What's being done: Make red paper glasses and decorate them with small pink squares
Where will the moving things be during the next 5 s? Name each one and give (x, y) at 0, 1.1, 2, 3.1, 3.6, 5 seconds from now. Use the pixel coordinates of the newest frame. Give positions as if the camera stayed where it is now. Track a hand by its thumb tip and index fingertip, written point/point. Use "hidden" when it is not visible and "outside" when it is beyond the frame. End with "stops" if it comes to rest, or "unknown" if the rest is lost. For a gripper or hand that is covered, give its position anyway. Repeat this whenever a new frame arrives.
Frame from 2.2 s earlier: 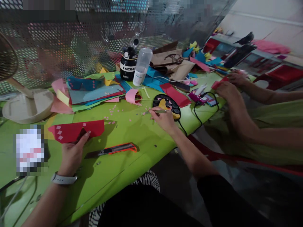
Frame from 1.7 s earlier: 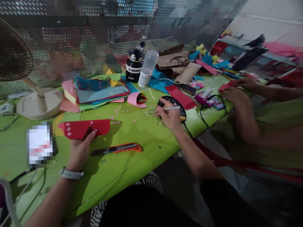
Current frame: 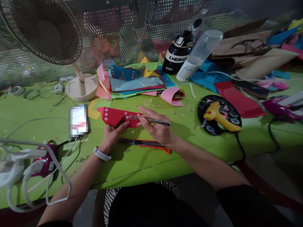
red paper glasses: (121, 116) (120, 114) (121, 118) (118, 115) (112, 113) (119, 116)
metal tweezers: (151, 120) (220, 113) (153, 117) (184, 119) (180, 107) (143, 124)
left hand: (128, 123)/(126, 119) (127, 119)/(121, 114) (128, 123)/(125, 116) (127, 119)/(122, 115) (120, 115)/(116, 112) (125, 120)/(122, 116)
right hand: (140, 119)/(136, 108) (193, 111)/(188, 119) (140, 120)/(141, 113) (172, 116)/(171, 120) (167, 109)/(167, 108) (132, 129)/(132, 127)

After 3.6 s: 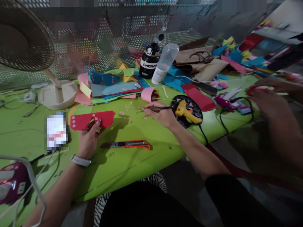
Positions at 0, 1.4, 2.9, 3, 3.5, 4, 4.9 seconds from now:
red paper glasses: (92, 119) (100, 121) (90, 118) (91, 117) (74, 110) (86, 114) (93, 117)
metal tweezers: (154, 108) (122, 127) (102, 144) (102, 144) (97, 141) (101, 144) (148, 115)
left hand: (101, 121)/(98, 118) (106, 125)/(104, 121) (92, 123)/(90, 125) (90, 122)/(87, 124) (76, 121)/(68, 122) (85, 121)/(79, 122) (98, 120)/(95, 119)
right hand: (144, 111)/(144, 110) (112, 132)/(113, 131) (99, 153)/(92, 132) (100, 153)/(94, 130) (117, 148)/(113, 141) (113, 143)/(112, 131) (137, 119)/(137, 121)

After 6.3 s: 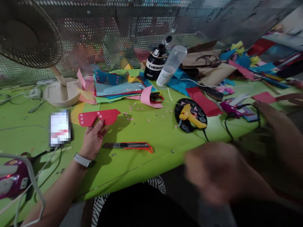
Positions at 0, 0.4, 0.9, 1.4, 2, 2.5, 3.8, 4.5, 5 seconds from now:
metal tweezers: (177, 113) (199, 113) (156, 116) (157, 107) (149, 114) (149, 114) (144, 126) stops
yellow hot glue gun: (190, 116) (190, 116) (190, 116) (190, 116) (190, 116) (190, 116) (191, 107) (131, 127) (129, 127)
left hand: (103, 121)/(100, 118) (104, 121)/(100, 118) (105, 121)/(100, 117) (104, 121)/(101, 118) (105, 121)/(102, 119) (106, 123)/(103, 120) (105, 125)/(103, 121) (110, 127)/(110, 124) (112, 127)/(110, 124)

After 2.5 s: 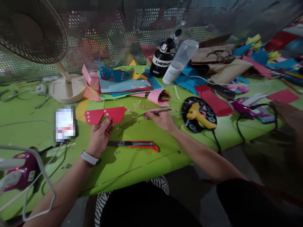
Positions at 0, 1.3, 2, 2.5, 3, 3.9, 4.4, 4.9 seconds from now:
red paper glasses: (105, 115) (99, 117) (104, 116) (105, 116) (105, 116) (104, 117) (99, 114) (98, 113)
metal tweezers: (154, 112) (148, 124) stops
yellow hot glue gun: (198, 115) (201, 105) (138, 124) (137, 124) (137, 125) (169, 118) (183, 114) (198, 113)
left hand: (110, 120)/(107, 117) (109, 122)/(107, 119) (115, 124)/(114, 122) (116, 125)/(114, 121) (116, 125)/(115, 122) (117, 125)/(116, 122) (112, 121)/(109, 116) (111, 120)/(105, 113)
right hand: (146, 113)/(145, 115) (189, 112)/(192, 112) (127, 131)/(128, 127) stops

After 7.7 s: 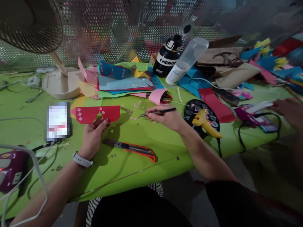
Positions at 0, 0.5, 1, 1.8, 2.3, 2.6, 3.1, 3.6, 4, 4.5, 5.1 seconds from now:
red paper glasses: (97, 113) (96, 113) (97, 113) (97, 114) (101, 117) (101, 117) (103, 116) (103, 117) (105, 118) (111, 120) (114, 119)
metal tweezers: (158, 112) (153, 117) (154, 111) (149, 111) (137, 119) (135, 120) (137, 122) (139, 122) (140, 123) (143, 124) (144, 125)
small pink paper square: hidden hidden hidden (134, 109) (116, 125) (114, 125) (114, 126) (115, 126) (114, 125) (116, 126) (118, 127)
left hand: (108, 120)/(105, 117) (108, 121)/(105, 119) (109, 121)/(105, 117) (109, 121)/(106, 120) (111, 125)/(109, 121) (112, 126)/(111, 121) (113, 127)/(111, 121) (115, 128)/(112, 120) (115, 128)/(112, 122) (120, 132)/(117, 124) (121, 132)/(117, 125)
right hand: (148, 115)/(146, 114) (144, 119)/(141, 118) (144, 114)/(142, 111) (140, 111)/(138, 110) (132, 118)/(131, 118) (130, 119)/(130, 119) (130, 123)/(129, 121) (132, 122)/(131, 120) (132, 122)/(132, 119) (132, 126)/(132, 122) (133, 126)/(133, 123)

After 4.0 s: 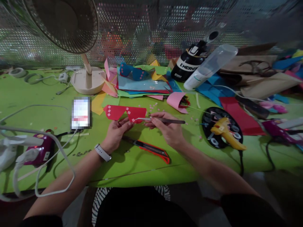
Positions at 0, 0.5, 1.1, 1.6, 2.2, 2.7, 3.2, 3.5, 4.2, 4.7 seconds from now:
red paper glasses: (125, 113) (130, 115) (132, 115) (133, 115) (133, 116) (135, 117) (134, 117) (134, 116) (141, 113) (139, 123)
metal tweezers: (161, 120) (163, 122) (164, 122) (164, 122) (163, 123) (163, 124) (162, 126) (162, 127) (170, 120) (168, 122)
left hand: (133, 123)/(130, 118) (139, 127)/(135, 120) (139, 128)/(135, 121) (138, 129)/(133, 122) (138, 125)/(134, 124) (138, 127)/(134, 121) (139, 128)/(137, 124) (139, 126)/(136, 122) (132, 123)/(129, 119) (138, 123)/(138, 123)
right hand: (152, 119)/(151, 117) (151, 122)/(151, 119) (152, 123)/(152, 121) (152, 123)/(151, 121) (152, 125)/(151, 122) (151, 121)/(146, 117) (148, 125)/(145, 118) (148, 125)/(144, 118) (156, 116)/(153, 110) (155, 119)/(148, 114)

